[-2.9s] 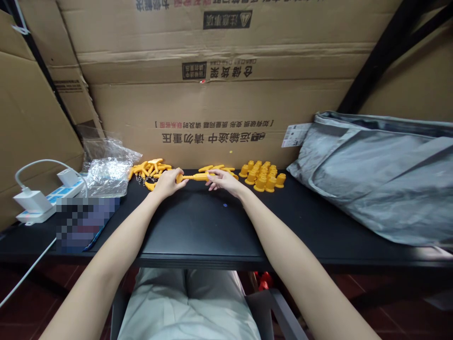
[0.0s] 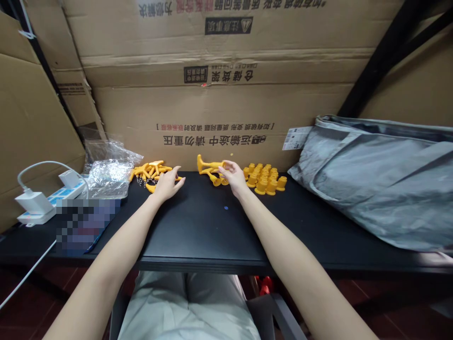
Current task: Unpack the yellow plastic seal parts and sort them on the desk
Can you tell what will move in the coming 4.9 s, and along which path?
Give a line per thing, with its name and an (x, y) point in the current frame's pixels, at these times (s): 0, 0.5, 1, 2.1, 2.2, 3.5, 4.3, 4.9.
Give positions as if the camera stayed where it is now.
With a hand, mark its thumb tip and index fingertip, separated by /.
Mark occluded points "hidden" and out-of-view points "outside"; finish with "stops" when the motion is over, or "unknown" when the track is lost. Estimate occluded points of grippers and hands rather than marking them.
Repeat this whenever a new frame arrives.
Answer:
yellow flared plastic cap: (220, 166) (211, 178) (209, 180) (209, 179) (209, 179) (209, 179) hidden hidden
yellow flared plastic cap: hidden hidden hidden hidden hidden (219, 189) (212, 182) (203, 183)
left hand: (184, 178)/(182, 168) (182, 180)/(183, 172) (183, 181)/(183, 173) (182, 181)/(183, 174) (181, 182)/(183, 178) (163, 183)/(174, 178) (166, 181)/(172, 180) (173, 177)/(177, 174)
right hand: (216, 167)/(220, 163) (212, 183)/(204, 178) (211, 182)/(205, 179) (230, 175)/(226, 166) (252, 171)/(248, 167) (217, 194)/(219, 192) (215, 186)/(211, 180) (205, 188)/(200, 181)

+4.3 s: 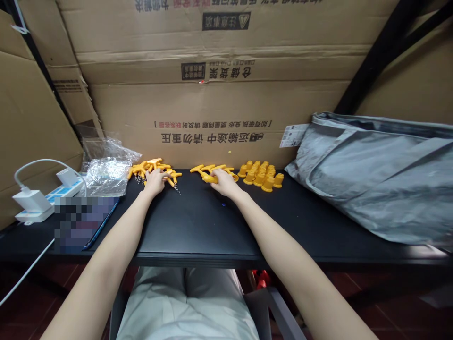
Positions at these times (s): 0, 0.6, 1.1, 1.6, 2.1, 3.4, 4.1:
yellow T-handle corkscrew: (168, 178) (174, 175) (181, 178) stops
yellow flared plastic cap: (210, 179) (201, 180) (202, 178) stops
left hand: (164, 178)/(170, 178) (171, 175)/(175, 171) (182, 181)/(185, 176) (180, 182)/(182, 176) (180, 181)/(182, 176) stops
right hand: (212, 183)/(209, 177) (203, 185)/(198, 179) (203, 182)/(197, 175) (204, 181)/(203, 173) stops

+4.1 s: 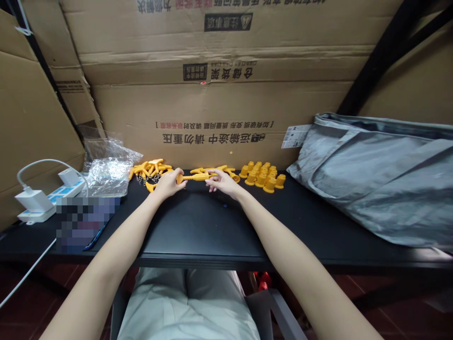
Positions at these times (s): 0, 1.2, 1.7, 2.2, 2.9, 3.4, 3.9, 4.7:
yellow T-handle corkscrew: (182, 178) (191, 169) (188, 171) (198, 168) stops
yellow flared plastic cap: (202, 177) (210, 169) (199, 176) stops
left hand: (185, 182)/(184, 176) (185, 180)/(182, 164) (179, 180)/(181, 170) (180, 180)/(182, 171) (179, 181)/(183, 176) (174, 184)/(182, 180) (178, 185)/(181, 186) (171, 184)/(178, 179)
right hand: (204, 181)/(205, 173) (209, 175)/(212, 167) (202, 177)/(197, 176) (210, 179)/(205, 176) (205, 176)/(203, 176) (202, 178)/(200, 178) (248, 166)/(244, 162) unknown

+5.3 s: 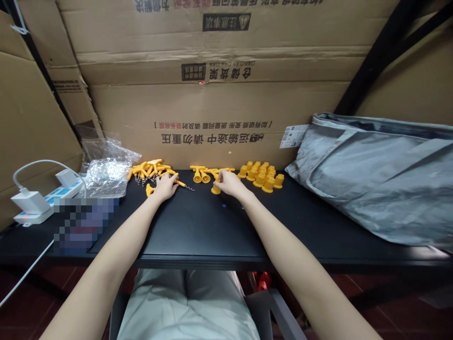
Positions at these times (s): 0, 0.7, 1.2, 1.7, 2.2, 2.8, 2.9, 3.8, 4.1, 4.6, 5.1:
yellow flared plastic cap: (217, 186) (212, 187) (207, 183) (207, 180) (203, 179) (201, 178) stops
right hand: (216, 183)/(217, 181) (207, 187)/(214, 184) (205, 190)/(208, 184) (211, 184)/(206, 179) (205, 181)/(199, 175) (203, 183)/(199, 173) (203, 183)/(201, 173) (204, 167)/(205, 183) (200, 177)/(202, 175) (203, 173)/(201, 173) (203, 179)/(200, 172)

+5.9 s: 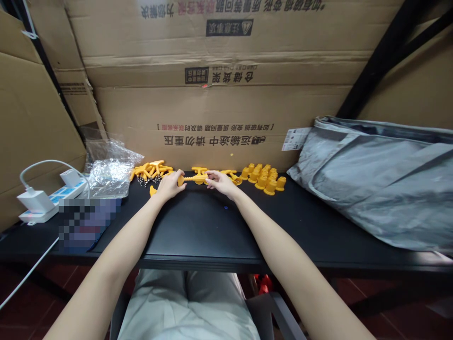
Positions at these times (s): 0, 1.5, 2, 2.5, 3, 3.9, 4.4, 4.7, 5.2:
yellow T-handle corkscrew: (183, 179) (194, 169) stops
yellow flared plastic cap: (201, 178) (192, 176) stops
yellow T-handle corkscrew: (152, 191) (152, 191) (152, 191) (167, 189) (168, 189) (170, 188) (178, 177) (183, 179) (183, 179)
yellow flared plastic cap: hidden hidden hidden hidden (253, 183) (234, 188) (217, 187) (211, 181) (209, 180)
left hand: (185, 184)/(185, 177) (176, 181)/(177, 180) (176, 182)/(176, 182) (166, 187)/(169, 186) (169, 189)/(170, 189) (163, 191)/(165, 191) (175, 180)/(175, 175) (180, 182)/(181, 178) (180, 182)/(181, 178)
right hand: (204, 180)/(203, 174) (193, 182)/(186, 181) (237, 168)/(236, 162) (257, 181)/(260, 178) (255, 180)/(255, 176) (235, 187)/(234, 185) (215, 190)/(217, 185) (211, 185)/(210, 181) (209, 184)/(206, 177)

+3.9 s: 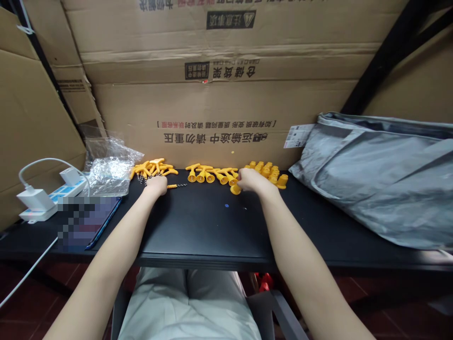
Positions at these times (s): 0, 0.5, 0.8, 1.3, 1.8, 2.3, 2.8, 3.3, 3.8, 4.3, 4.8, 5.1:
yellow T-handle corkscrew: (170, 186) (178, 175) (183, 177) stops
yellow flared plastic cap: (235, 186) (217, 185) (211, 179) (210, 178) (203, 177) (203, 179) (204, 178) (204, 177) stops
left hand: (164, 190)/(165, 189) (175, 178)/(176, 174) (180, 180)/(182, 176) (180, 180)/(182, 176) (184, 180)/(186, 175) stops
right hand: (236, 185)/(235, 183) (215, 188)/(217, 183) (212, 183)/(210, 179) (210, 182)/(206, 175) (204, 180)/(199, 175) (205, 182)/(198, 175) (207, 179)/(207, 178) (205, 178)/(210, 171) (206, 176)/(210, 171) (207, 174)/(208, 171) (209, 167)/(209, 178) (208, 176)/(207, 168)

